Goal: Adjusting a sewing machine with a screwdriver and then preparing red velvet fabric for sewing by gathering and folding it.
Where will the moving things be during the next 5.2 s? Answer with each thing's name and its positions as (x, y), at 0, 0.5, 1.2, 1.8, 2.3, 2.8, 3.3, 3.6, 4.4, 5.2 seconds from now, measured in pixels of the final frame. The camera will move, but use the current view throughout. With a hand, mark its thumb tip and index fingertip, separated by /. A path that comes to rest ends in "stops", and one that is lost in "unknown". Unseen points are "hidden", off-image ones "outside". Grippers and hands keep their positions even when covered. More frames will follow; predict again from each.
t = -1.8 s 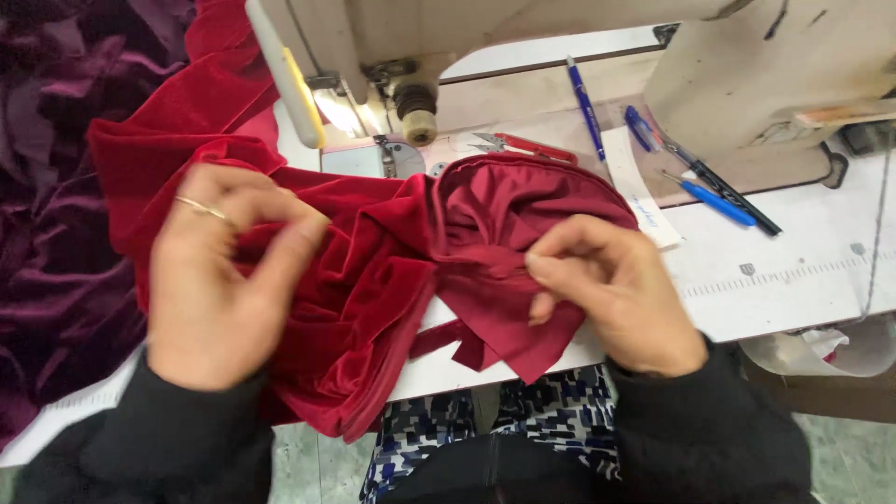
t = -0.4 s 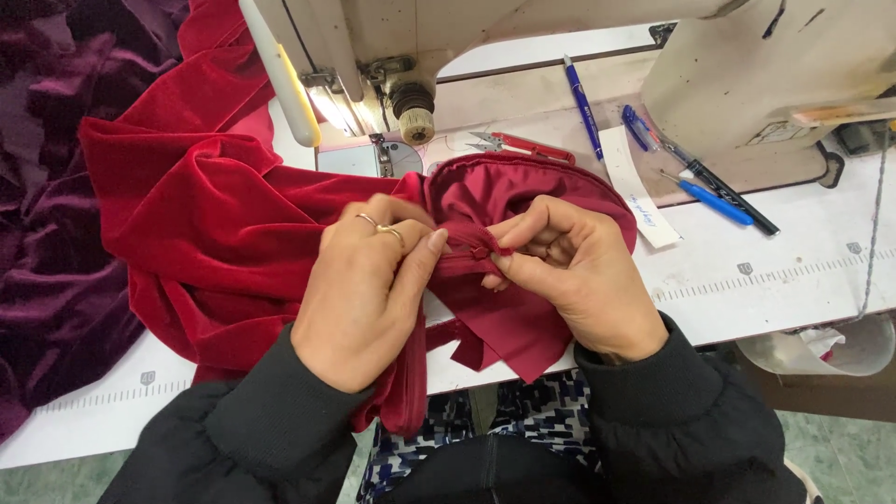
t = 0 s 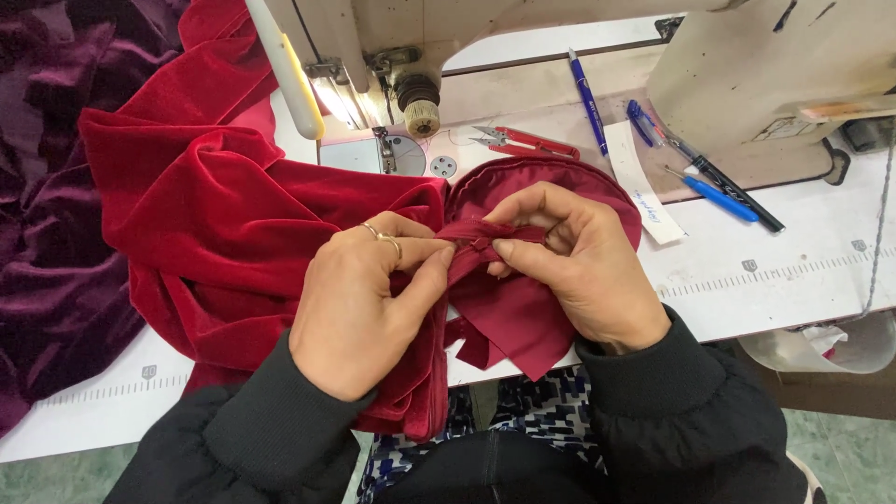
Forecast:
red velvet garment with zipper: (336, 217) (334, 219) (335, 211) (343, 234) (343, 235) (343, 237) (304, 241) (280, 248) (239, 272) (214, 287)
left hand: (447, 253)/(461, 256) (429, 272)/(456, 262) (405, 262)/(407, 228) (320, 256)/(343, 224) (318, 262)/(326, 252) (313, 262)/(324, 252) (197, 224)/(201, 213) (138, 219)/(153, 207) (107, 236)/(141, 223) (126, 232)/(154, 221)
right hand: (492, 245)/(490, 225) (496, 258)/(476, 243) (483, 229)/(439, 223) (430, 274)/(416, 284) (421, 279)/(410, 286) (444, 261)/(432, 269) (424, 250)/(401, 227) (378, 271)/(386, 251) (317, 377)/(321, 361) (281, 373)/(291, 321)

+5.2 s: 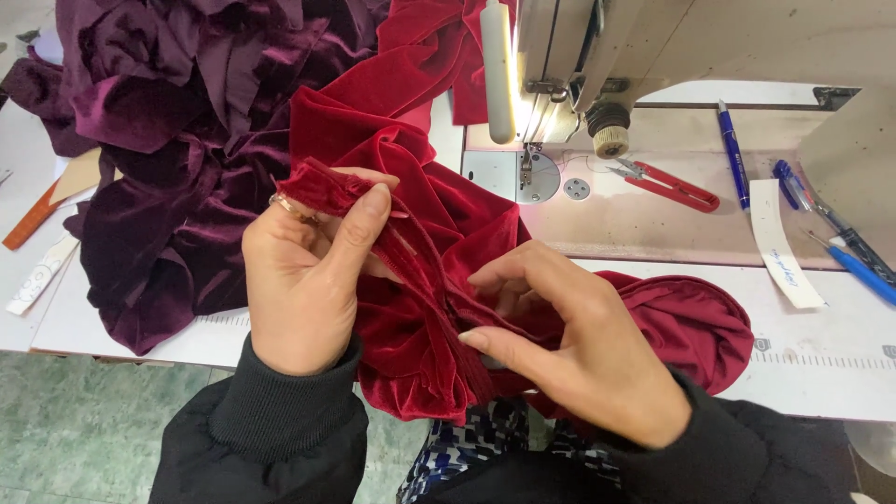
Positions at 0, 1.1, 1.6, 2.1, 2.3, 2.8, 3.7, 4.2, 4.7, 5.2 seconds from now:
red velvet garment with zipper: (427, 252) (450, 255) (437, 254) (443, 257) (435, 250) (448, 227) (451, 202) (468, 220) stops
left hand: (382, 192)/(393, 188) (435, 261)/(326, 176) (424, 375)/(437, 368) (388, 398)/(389, 382) (315, 323)/(344, 307) (348, 235)/(369, 241) (473, 261)/(461, 258) (471, 280)/(470, 267) (511, 297)/(491, 277) (504, 292)/(496, 283)
right hand: (465, 338)/(472, 296) (507, 333)/(514, 272) (575, 290)/(550, 274) (597, 335)/(572, 307) (603, 356)/(585, 331) (592, 393)/(569, 334) (692, 244)/(675, 232) (515, 320)/(513, 294) (528, 273)/(525, 272) (511, 290)/(501, 268)

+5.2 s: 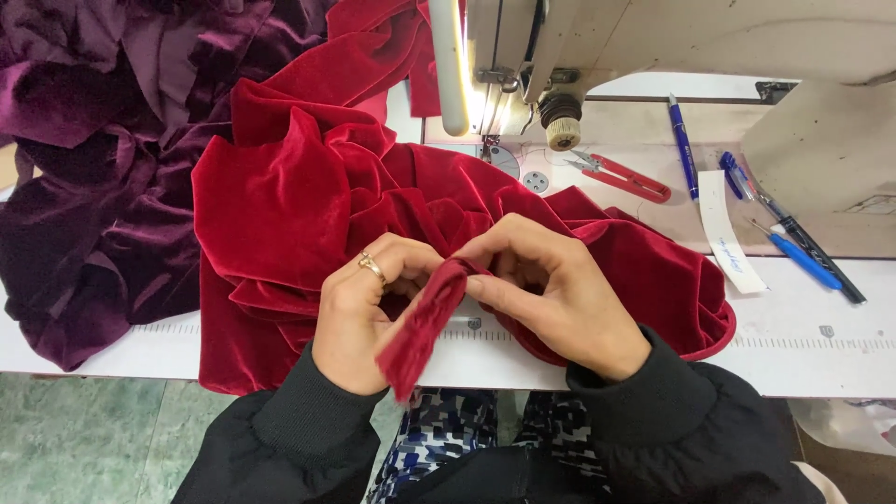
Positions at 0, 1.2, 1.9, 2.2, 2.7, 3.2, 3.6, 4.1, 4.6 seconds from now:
red velvet garment with zipper: (413, 214) (418, 213) (416, 214) (415, 219) (416, 220) (409, 207) (417, 218) (420, 219) (432, 225)
left hand: (458, 286)/(450, 277) (440, 277)/(440, 270) (452, 329)/(456, 307) (455, 324)/(447, 316) (417, 267)/(423, 271) (451, 279)/(450, 226) (479, 313)/(456, 303) (433, 255)/(415, 245) (401, 271)/(335, 193)
right hand: (465, 284)/(455, 262) (449, 294)/(449, 277) (474, 277)/(467, 254) (476, 304)/(453, 290) (461, 297)/(480, 299) (492, 252)/(512, 254) (484, 252)/(509, 262) (459, 303)/(480, 264) (518, 278)/(519, 277)

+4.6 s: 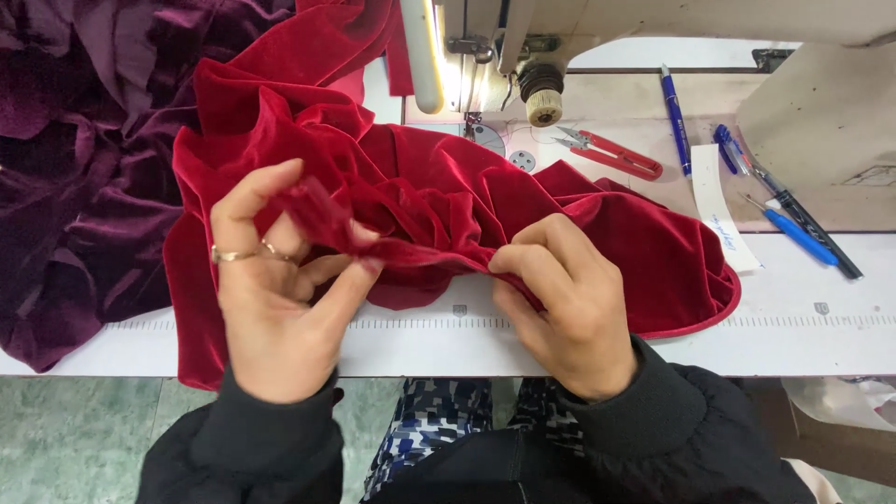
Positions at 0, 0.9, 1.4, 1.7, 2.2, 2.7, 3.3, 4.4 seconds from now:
red velvet garment with zipper: (406, 210) (406, 217) (413, 219) (415, 220) (417, 220) (413, 220) (416, 233) (439, 234)
left hand: (374, 259)/(297, 177) (365, 241)/(316, 221) (365, 201)/(362, 187) (360, 203)/(374, 179) (372, 216)/(391, 195) (383, 307)/(372, 261) (423, 397)/(428, 367) (406, 269)/(434, 247)
right hand: (501, 263)/(500, 262) (491, 286)/(498, 298) (497, 292)/(494, 293) (482, 300)/(498, 279) (513, 277)/(504, 271) (523, 266)/(516, 262) (524, 268)/(513, 260) (558, 275)/(544, 284)

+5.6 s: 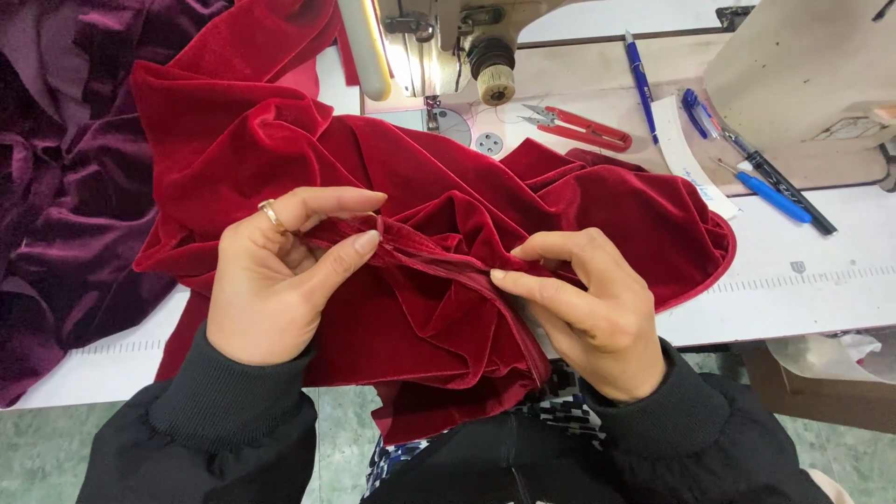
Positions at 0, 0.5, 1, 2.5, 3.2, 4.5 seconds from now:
red velvet garment with zipper: (413, 224) (411, 224) (412, 224) (412, 213) (356, 213) (398, 219)
left hand: (377, 239)/(376, 202) (377, 237)/(377, 205) (388, 248)/(385, 213) (430, 257)/(446, 266) (105, 130)/(100, 162) (375, 239)/(371, 207)
right hand: (519, 275)/(496, 268) (516, 277)/(497, 269) (481, 313)/(454, 294) (443, 271)/(468, 306) (496, 285)/(514, 315) (439, 285)/(426, 272)

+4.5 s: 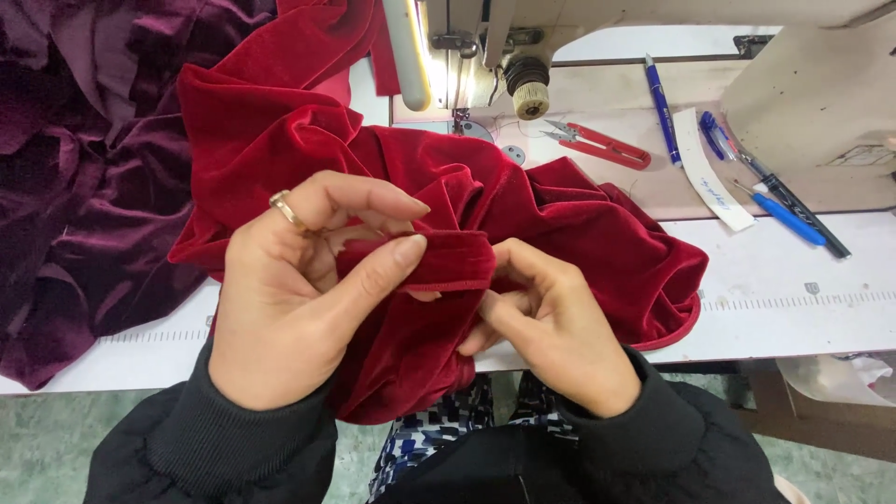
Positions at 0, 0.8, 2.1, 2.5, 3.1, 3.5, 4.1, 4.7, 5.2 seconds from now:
red velvet garment with zipper: (434, 224) (423, 227) (418, 228) (416, 221) (417, 232) (421, 238) (438, 235) (438, 239) (432, 213)
left hand: (419, 242)/(416, 211) (378, 185)/(390, 168) (471, 288)/(468, 253) (482, 309)/(462, 243) (447, 285)/(471, 263) (356, 202)/(376, 205) (450, 281)/(452, 208) (437, 272)/(445, 206) (439, 251)/(454, 233)
right hand: (466, 289)/(453, 277) (468, 292)/(458, 260) (496, 281)/(478, 269) (500, 278)/(476, 269) (482, 299)/(467, 276) (493, 327)/(472, 304) (488, 293)/(471, 278) (482, 289)/(460, 280) (472, 377)/(493, 293)

